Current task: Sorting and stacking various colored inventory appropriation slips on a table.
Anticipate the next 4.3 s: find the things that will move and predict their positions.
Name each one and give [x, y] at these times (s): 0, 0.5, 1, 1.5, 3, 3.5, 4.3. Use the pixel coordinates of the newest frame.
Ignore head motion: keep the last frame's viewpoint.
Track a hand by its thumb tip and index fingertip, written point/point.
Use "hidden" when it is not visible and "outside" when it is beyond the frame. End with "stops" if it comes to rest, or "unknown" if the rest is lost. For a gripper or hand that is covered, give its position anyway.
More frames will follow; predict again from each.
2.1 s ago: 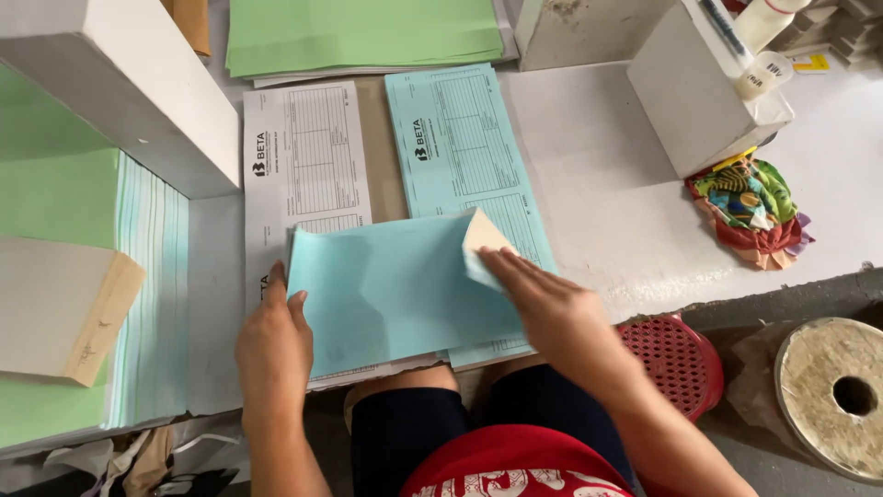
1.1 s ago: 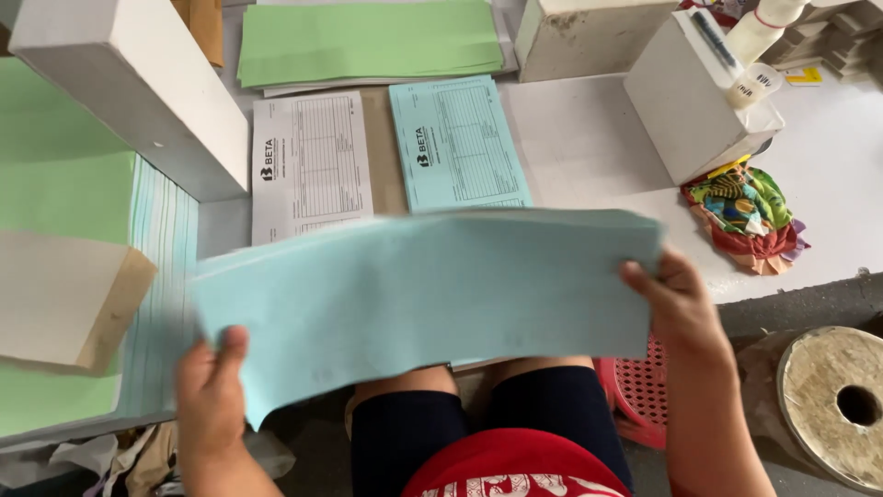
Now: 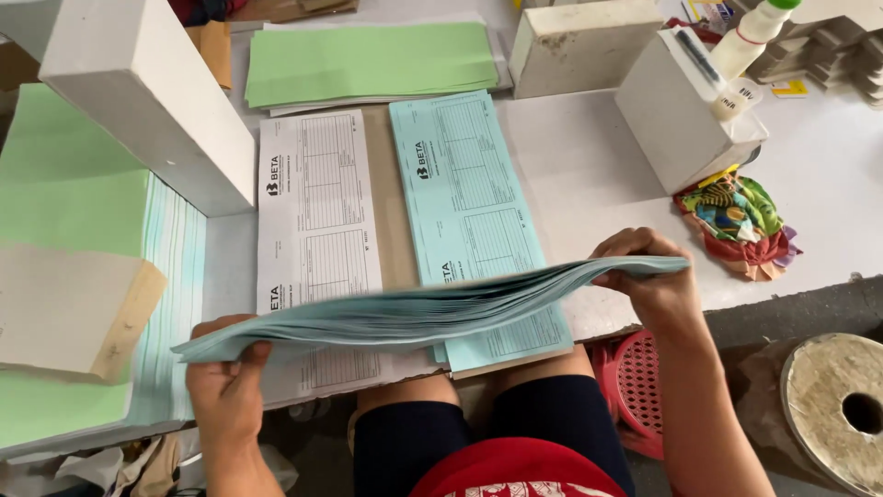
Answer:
stack of blue and white slips: [435, 312] [444, 327] [460, 260] [495, 286] [485, 256] [484, 237] [527, 132]
left hand: [269, 341]/[248, 330] [297, 343]/[274, 324] [329, 208]/[300, 202] [432, 143]/[432, 136] [432, 177]/[421, 154] [429, 158]/[422, 125] [462, 165]/[383, 78]
right hand: [593, 279]/[609, 264] [591, 290]/[600, 264] [566, 294]/[587, 276] [592, 285]/[607, 274] [484, 184]/[501, 136] [509, 167]/[516, 114] [571, 168]/[693, 71]

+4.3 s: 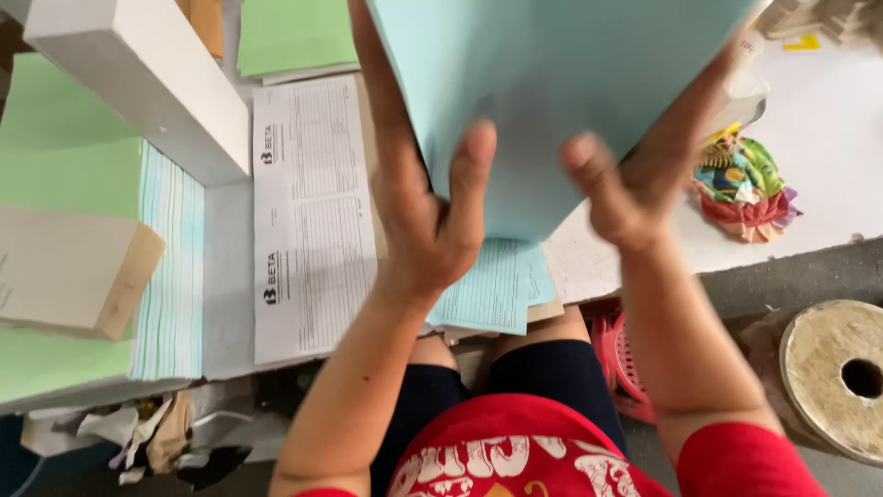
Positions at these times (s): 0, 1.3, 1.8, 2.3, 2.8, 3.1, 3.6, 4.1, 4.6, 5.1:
stack of blue and white slips: [531, 104] [528, 102] [558, 110] [600, 100] [590, 100] [642, 123] [487, 239] [464, 253] [520, 248] [498, 242]
brown cardboard sheet: hidden hidden hidden [425, 59] hidden hidden hidden [536, 213] hidden hidden
left hand: [460, 139]/[374, 41] [447, 153]/[431, 115] [480, 227]/[445, 172] [471, 216]/[446, 168] [476, 226]/[456, 188] [483, 192]/[481, 160] [420, 211]/[441, 185] [408, 234]/[428, 219] [371, 249]/[308, 221] [361, 240]/[338, 220]
right hand: [578, 144]/[716, 36] [586, 137]/[601, 109] [577, 198]/[580, 174] [579, 188]/[579, 173] [572, 204]/[571, 199] [601, 203]/[590, 191] [472, 287]/[440, 308] [623, 243]/[706, 169] [659, 234]/[664, 222] [592, 232]/[606, 202]

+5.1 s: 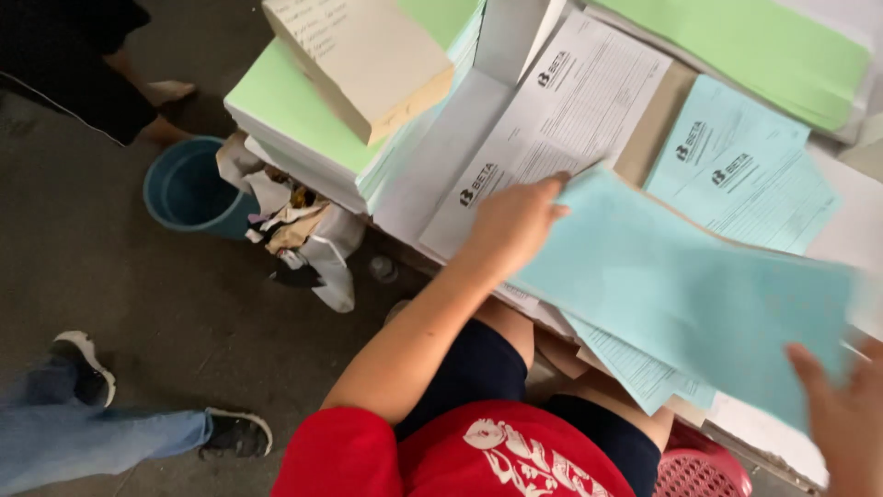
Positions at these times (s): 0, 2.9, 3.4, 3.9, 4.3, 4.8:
stack of blue and white slips: [683, 290] [678, 305] [678, 295] [685, 294] [645, 296] [629, 271]
left hand: [565, 201]/[553, 170] [522, 237]/[505, 180] [523, 235]/[506, 186] [507, 227]/[503, 193] [489, 228]/[479, 197] [475, 216]/[464, 188]

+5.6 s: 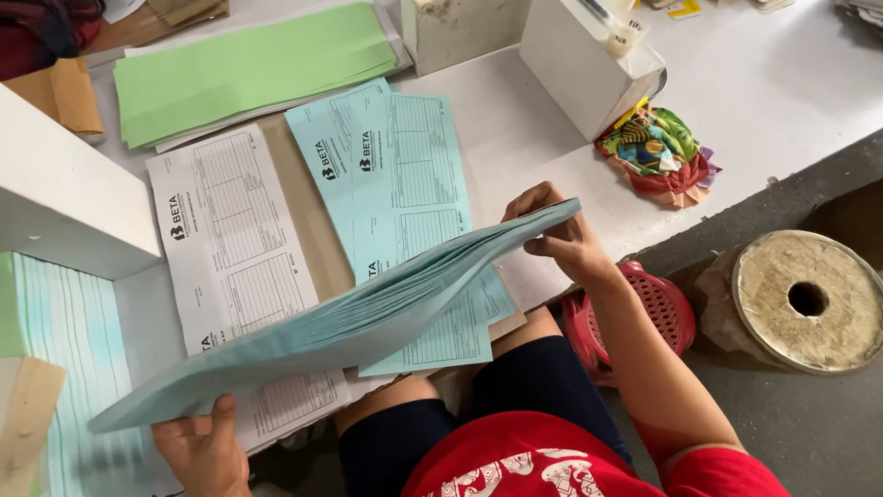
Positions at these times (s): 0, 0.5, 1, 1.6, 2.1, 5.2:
stack of blue and white slips: [352, 318] [334, 302] [334, 307] [332, 305] [345, 298] hidden
left hand: [230, 390]/[187, 372] [201, 389]/[167, 379] [208, 373]/[180, 384] [217, 371]/[195, 382] [222, 367]/[198, 374] unknown
right hand: [520, 250]/[520, 216] [515, 225]/[515, 204] [453, 226]/[463, 190] [362, 325]/[347, 246] [392, 273]/[387, 246] [416, 19]/[411, 18]

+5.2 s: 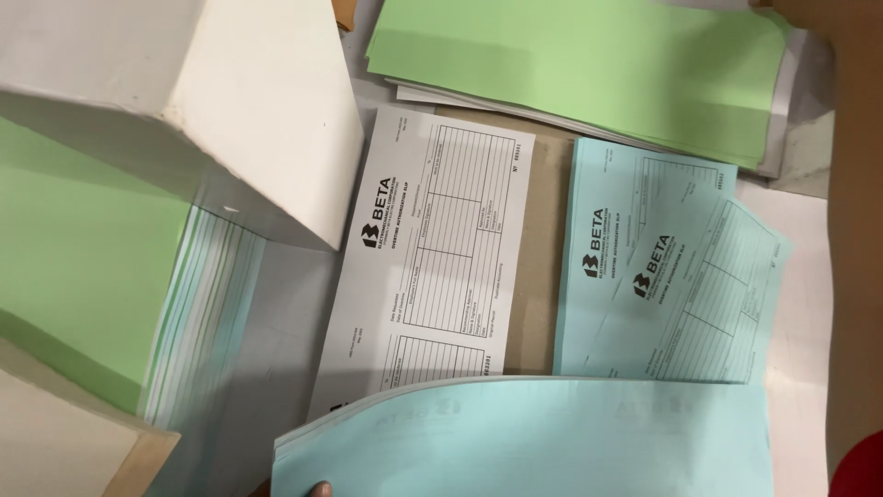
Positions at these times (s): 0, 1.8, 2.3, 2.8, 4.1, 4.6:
brown cardboard sheet: hidden hidden [542, 470] outside outside outside

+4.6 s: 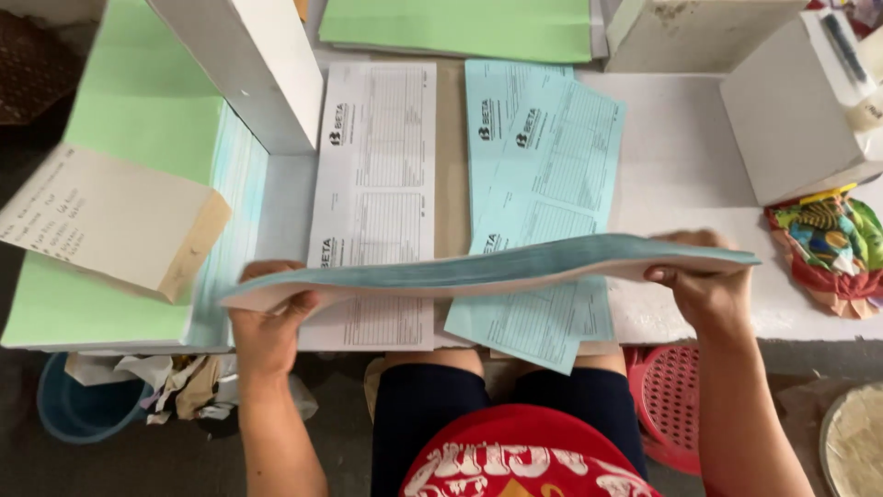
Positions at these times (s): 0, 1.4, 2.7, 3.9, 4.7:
stack of blue and white slips: [490, 266] [480, 148] [378, 306] [401, 317] [456, 261]
brown cardboard sheet: [490, 289] [473, 231] [592, 145] hidden hidden
brown cardboard sheet: hidden hidden hidden [462, 245] [681, 182]
left hand: [316, 292]/[293, 269] [313, 259]/[287, 245] [363, 214]/[397, 208] [342, 241]/[327, 228] [341, 236]/[333, 229]
right hand: [647, 267]/[657, 244] [609, 226]/[626, 197] [844, 128]/[825, 129] [608, 224]/[632, 192] [730, 295]/[692, 276]

